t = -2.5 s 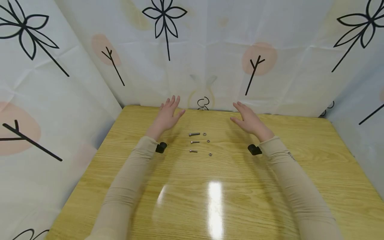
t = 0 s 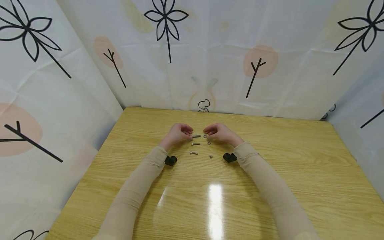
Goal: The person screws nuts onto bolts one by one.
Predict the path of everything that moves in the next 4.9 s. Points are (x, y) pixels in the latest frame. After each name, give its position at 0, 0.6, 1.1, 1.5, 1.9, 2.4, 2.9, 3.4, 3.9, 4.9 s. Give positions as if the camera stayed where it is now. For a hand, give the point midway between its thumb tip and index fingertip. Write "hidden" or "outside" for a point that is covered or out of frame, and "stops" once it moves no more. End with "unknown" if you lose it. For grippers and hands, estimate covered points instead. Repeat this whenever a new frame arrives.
large silver bolt: (195, 136) (195, 136) (195, 136) (195, 136) (197, 132) (203, 126) (211, 129) (216, 129) (216, 129) (219, 128)
large silver hex nut: (205, 136) (205, 136) (205, 137) (206, 137) (208, 132) (215, 126) (220, 128) (222, 129) stops
left hand: (192, 135) (192, 137) (193, 137) (192, 136) (193, 133) (198, 127) (206, 129) (211, 129) (211, 130) (213, 126)
right hand: (205, 135) (204, 136) (204, 137) (204, 137) (206, 131) (214, 124) (219, 127) (221, 128) (221, 129) (224, 127)

